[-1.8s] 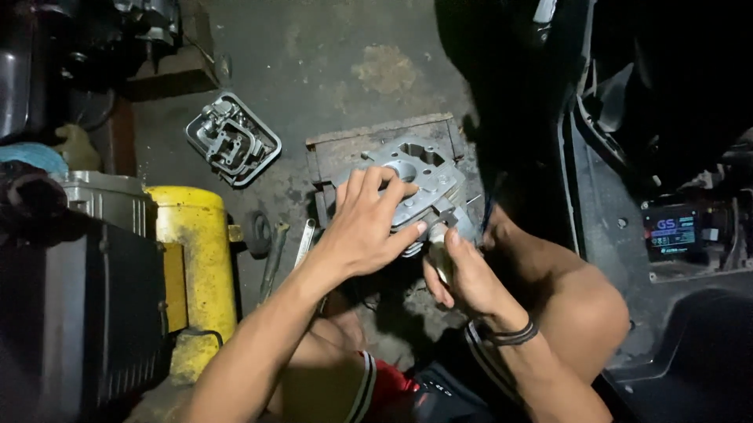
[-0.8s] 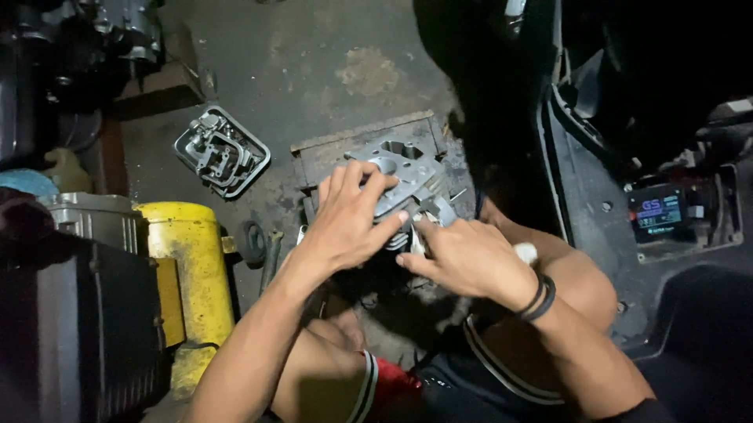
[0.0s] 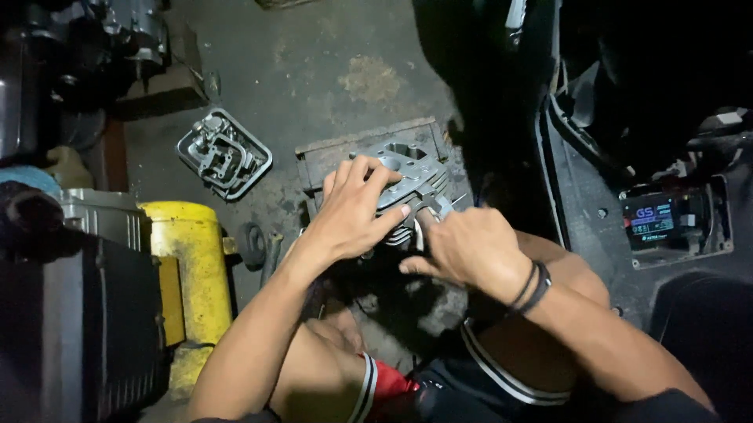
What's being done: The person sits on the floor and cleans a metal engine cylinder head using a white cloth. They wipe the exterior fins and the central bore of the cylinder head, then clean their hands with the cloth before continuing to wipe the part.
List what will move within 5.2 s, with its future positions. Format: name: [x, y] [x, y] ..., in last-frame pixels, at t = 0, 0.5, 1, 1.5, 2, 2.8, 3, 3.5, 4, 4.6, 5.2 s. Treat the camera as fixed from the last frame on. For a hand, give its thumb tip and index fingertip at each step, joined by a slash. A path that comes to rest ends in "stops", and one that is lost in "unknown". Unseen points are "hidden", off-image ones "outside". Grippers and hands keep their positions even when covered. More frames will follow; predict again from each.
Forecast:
stained white cloth: [420, 235] [419, 230] [421, 231] [416, 293] [414, 270] [464, 195] [460, 187] [440, 186] [431, 179] [436, 177] [530, 143]
left hand: [404, 213]/[397, 183] [404, 207]/[397, 177] [406, 207]/[396, 177] [403, 207]/[395, 181] [405, 214]/[397, 186] [400, 182]/[390, 166] [399, 176]/[390, 160] [399, 175]/[391, 160] [399, 176]/[392, 160] [398, 179]/[390, 163] [394, 165]/[386, 152]
right hand: [401, 264]/[429, 223] [391, 266]/[430, 226] [399, 274]/[428, 223] [493, 198]/[462, 242] [451, 188]/[447, 224] [427, 244]/[458, 226] [415, 226]/[455, 183] [408, 230]/[430, 198] [397, 223]/[417, 185] [405, 217]/[434, 203] [491, 173]/[513, 148]

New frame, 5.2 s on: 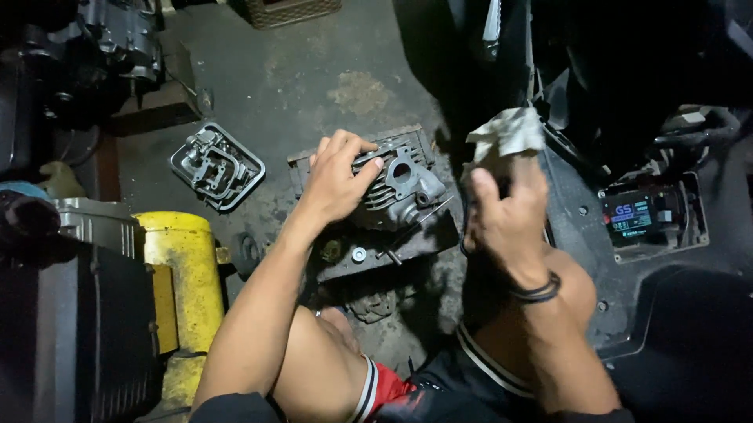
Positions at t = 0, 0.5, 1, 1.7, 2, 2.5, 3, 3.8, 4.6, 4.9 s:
finned metal cylinder head: [392, 186] [383, 175] [383, 174] [349, 155] [343, 145] [337, 131] [334, 129] [349, 148] [354, 141] [354, 141]
stained white cloth: [506, 139] [496, 134] [453, 159] [460, 170] [475, 172] [482, 176] [480, 179] [479, 185] [448, 212] [452, 212]
left hand: [381, 165]/[374, 154] [367, 143]/[365, 130] [387, 201]/[365, 127] [339, 166]/[306, 123] [325, 144]/[297, 112] [306, 113]/[288, 90] [298, 102]/[284, 84] [329, 150]/[302, 111] [450, 264]/[426, 209] [437, 237]/[444, 237]
right hand: [471, 168]/[491, 145] [477, 166]/[495, 136] [424, 198]/[447, 175] [439, 205]/[461, 183] [464, 205]/[477, 181] [471, 210]/[486, 180] [471, 209]/[484, 183] [485, 192]/[488, 169] [446, 218]/[447, 234] [458, 231]/[478, 217]

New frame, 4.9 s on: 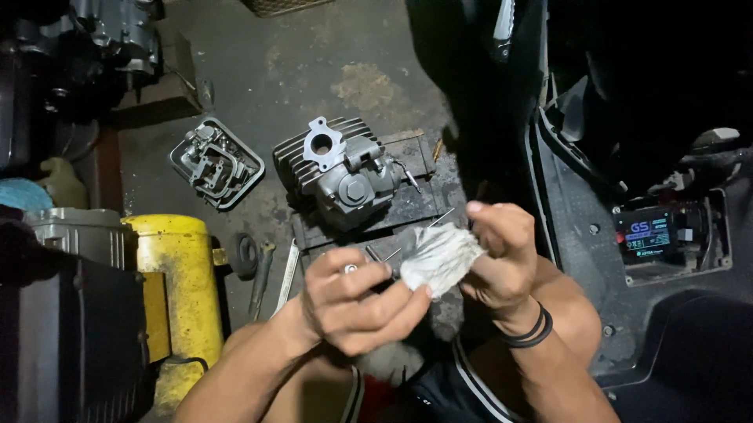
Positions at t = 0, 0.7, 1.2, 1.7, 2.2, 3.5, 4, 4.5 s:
finned metal cylinder head: [338, 174] [338, 174] [338, 174] [338, 174] [338, 174] [341, 169] [352, 180] [362, 203]
stained white cloth: [439, 258] [452, 236] [427, 247] [425, 221] [425, 234] [497, 225] [493, 215] [449, 223]
left hand: [419, 291]/[426, 292] [412, 260]/[398, 201] [405, 232]/[391, 231] [382, 207]/[372, 199] [398, 211]/[405, 204] [370, 188]/[309, 128] [372, 223]/[357, 141] [380, 248]/[366, 172]
right hand: [445, 279]/[470, 258] [433, 257]/[461, 188] [473, 264]/[410, 228] [447, 234]/[441, 210] [443, 247]/[429, 202] [463, 221]/[474, 220] [464, 212]/[470, 201] [438, 238]/[448, 247]

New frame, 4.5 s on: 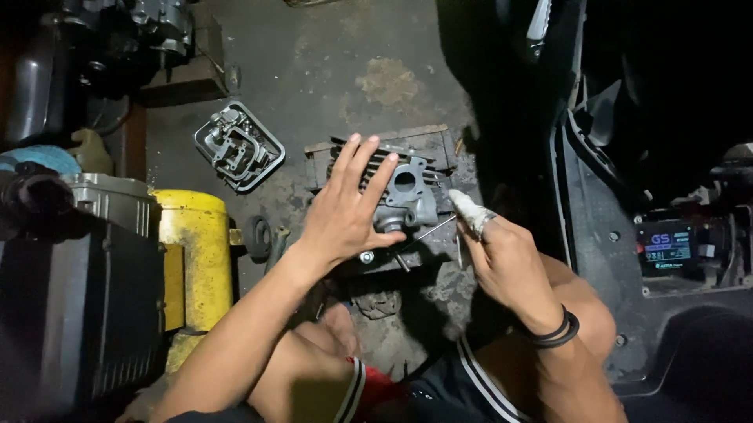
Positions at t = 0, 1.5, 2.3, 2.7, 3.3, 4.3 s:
stained white cloth: [473, 215] [512, 202] hidden hidden [486, 236] [478, 239]
left hand: [400, 236]/[396, 157] [396, 230]/[378, 140] [393, 230]/[377, 140] [396, 226]/[380, 136] [399, 230]/[378, 138] [403, 220]/[378, 138]
right hand: [462, 228]/[470, 239] [415, 203]/[432, 215] [422, 209]/[435, 218] [419, 206]/[428, 211] [404, 213]/[426, 216] [403, 213]/[425, 211]

